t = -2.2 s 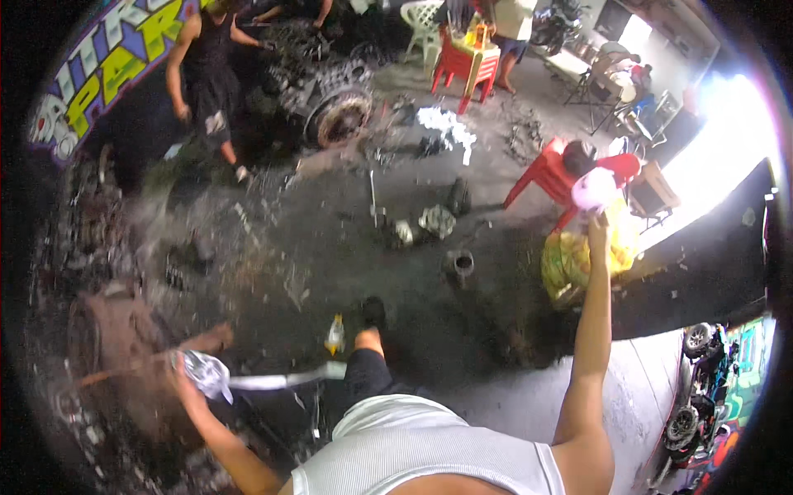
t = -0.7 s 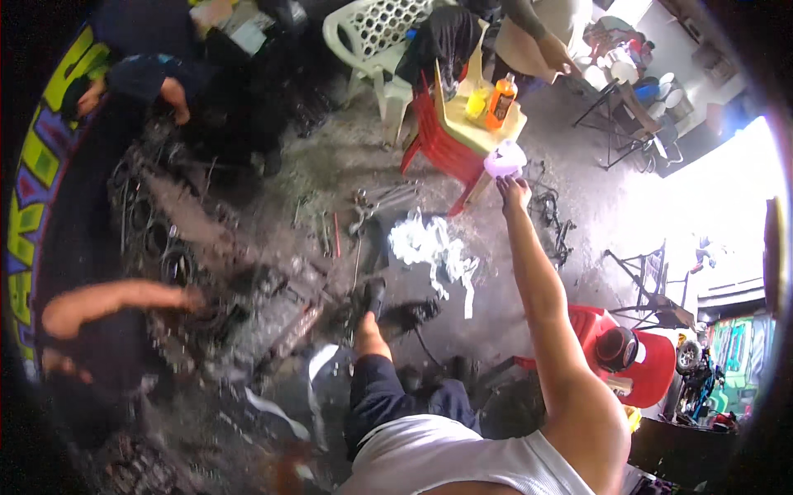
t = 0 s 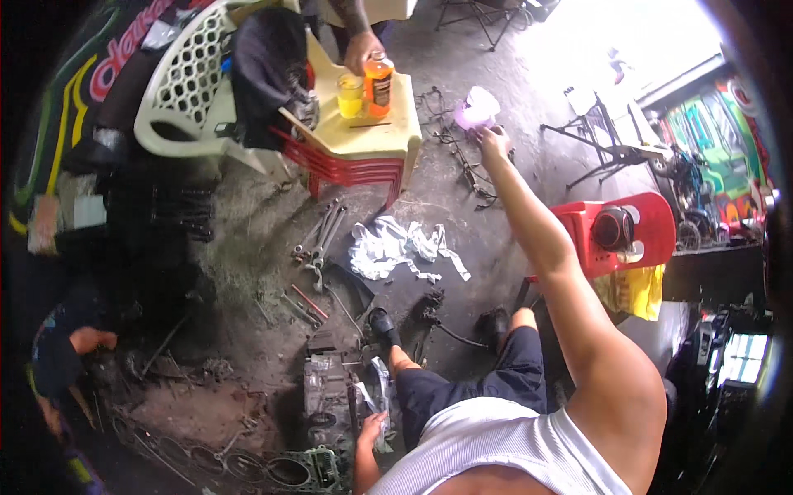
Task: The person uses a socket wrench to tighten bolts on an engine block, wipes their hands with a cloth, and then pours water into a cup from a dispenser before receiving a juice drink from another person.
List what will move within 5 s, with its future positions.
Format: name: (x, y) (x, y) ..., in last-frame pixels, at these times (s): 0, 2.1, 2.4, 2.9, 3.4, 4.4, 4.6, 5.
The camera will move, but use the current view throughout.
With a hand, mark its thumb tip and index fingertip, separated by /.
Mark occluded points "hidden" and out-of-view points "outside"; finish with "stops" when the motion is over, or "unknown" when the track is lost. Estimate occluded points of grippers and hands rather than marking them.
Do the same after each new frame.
lavender plastic mug: (477, 110) (494, 37) (495, 32) (501, 31) (498, 34) (500, 36) (497, 38) (489, 46)
stained white rag: (372, 398) (501, 55) (504, 52) (510, 50) (514, 49) (517, 49) (515, 53) (504, 62)
left hand: (385, 409)/(386, 414) (494, 44)/(490, 44) (481, 32)/(489, 33) (489, 28)/(496, 31) (490, 29)/(499, 33) (493, 31)/(501, 34) (491, 35)/(499, 38) (487, 42)/(494, 49)
right hand: (478, 124)/(482, 123) (512, 40)/(509, 38) (512, 36)/(508, 34) (517, 37)/(514, 36) (530, 75)/(529, 71) (543, 117)/(541, 119) (548, 134)/(547, 136) (545, 139)/(541, 154)

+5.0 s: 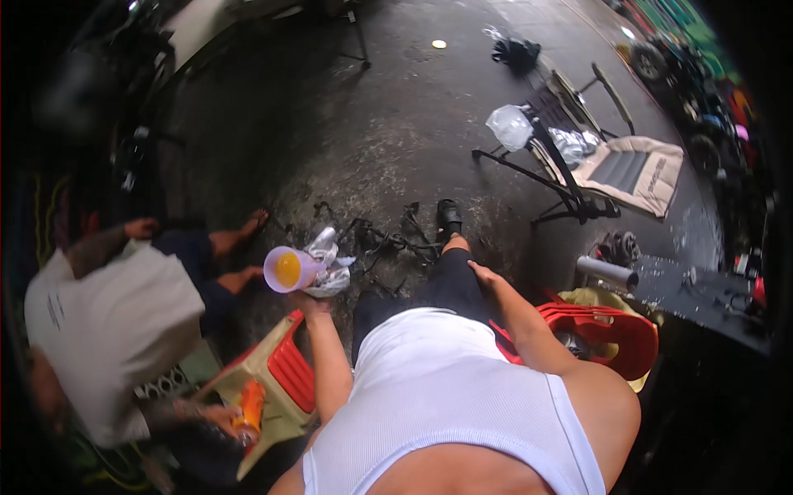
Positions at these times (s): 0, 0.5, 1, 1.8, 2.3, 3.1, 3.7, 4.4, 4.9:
lavender plastic mug: (291, 270) (384, 141) (465, 43) (476, 74) (485, 90) (476, 111) (481, 99) (481, 93) outside
stained white rag: (327, 266) (424, 156) (487, 66) (496, 83) (496, 86) (485, 104) (492, 96) (485, 82) outside
left hand: (283, 270)/(304, 251) (379, 135)/(399, 134) (465, 37)/(478, 46) (483, 62)/(489, 79) (491, 75)/(494, 94) (486, 99)/(484, 114) (490, 87)/(490, 103) (486, 80)/(489, 93) outside
right hand: (464, 258)/(469, 266) (489, 200)/(483, 203) (519, 131)/(513, 133) (493, 116)/(496, 118) (524, 137)/(532, 150) (489, 89)/(500, 92) (510, 135)/(511, 137) (492, 66)/(515, 72) (494, 36)/(499, 38)

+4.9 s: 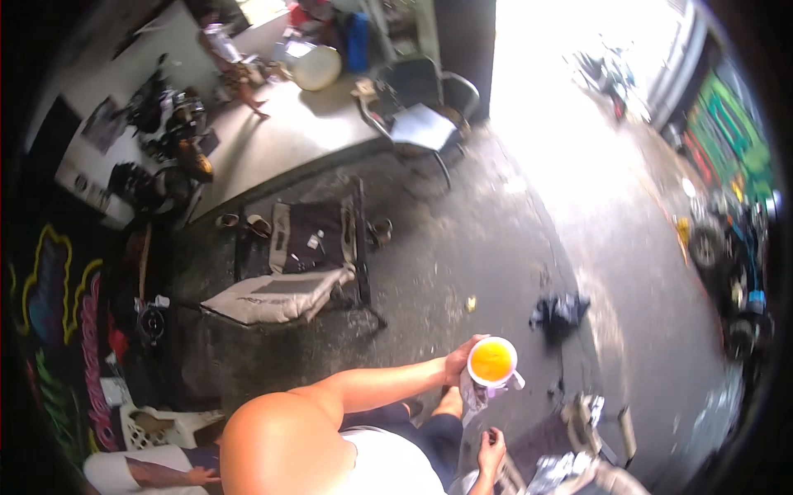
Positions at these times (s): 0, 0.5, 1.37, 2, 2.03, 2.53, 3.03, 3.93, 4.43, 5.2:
lavender plastic mug: (492, 363) (383, 161) (260, 64) (265, 42) (267, 40) (276, 26) (271, 25) (294, 31) (295, 31) (271, 28)
stained white rag: (475, 396) (412, 182) (280, 69) (275, 47) (277, 45) (287, 31) (280, 30) (297, 35) (297, 41) (258, 116)
left hand: (481, 329)/(503, 350) (356, 164)/(393, 151) (254, 68)/(262, 60) (258, 45)/(268, 40) (260, 43)/(270, 38) (271, 28)/(280, 23) (267, 28)/(275, 23) (287, 34)/(297, 30) (290, 39)/(300, 36) (254, 114)/(256, 118)
right hand: (484, 431)/(492, 426) (531, 213)/(531, 210) (435, 135)/(436, 138) (392, 162)/(398, 166) (390, 162)/(396, 165) (361, 99)/(363, 105) outside (297, 30)/(300, 30) (298, 30)/(298, 32) (275, 28)/(275, 30)

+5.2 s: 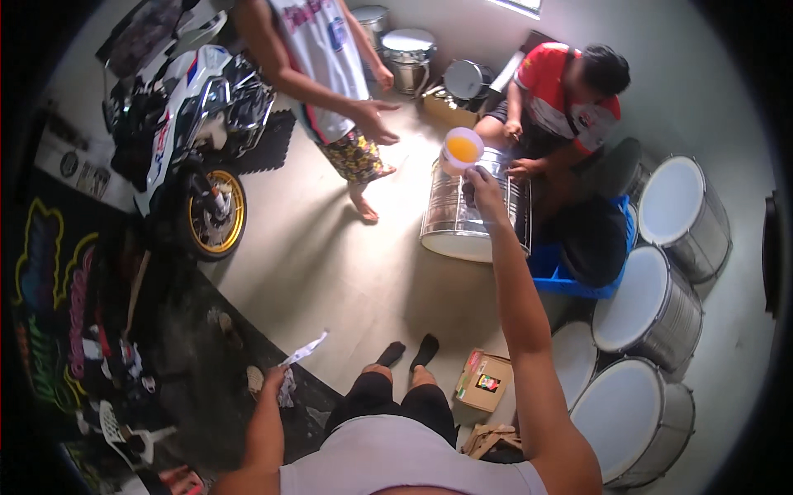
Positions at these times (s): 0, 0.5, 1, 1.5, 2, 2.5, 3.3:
stained white rag: (290, 376) (334, 393) (313, 393) (254, 400) (307, 493) outside outside
left hand: (287, 363)/(288, 369) (325, 406)/(332, 409) (302, 382)/(301, 380) (241, 413)/(248, 405) outside outside outside
right hand: (469, 168)/(463, 173) (436, 136)/(433, 130) (310, 292)/(310, 282) (270, 422)/(273, 416) (315, 486)/(321, 486) outside outside/(353, 491)

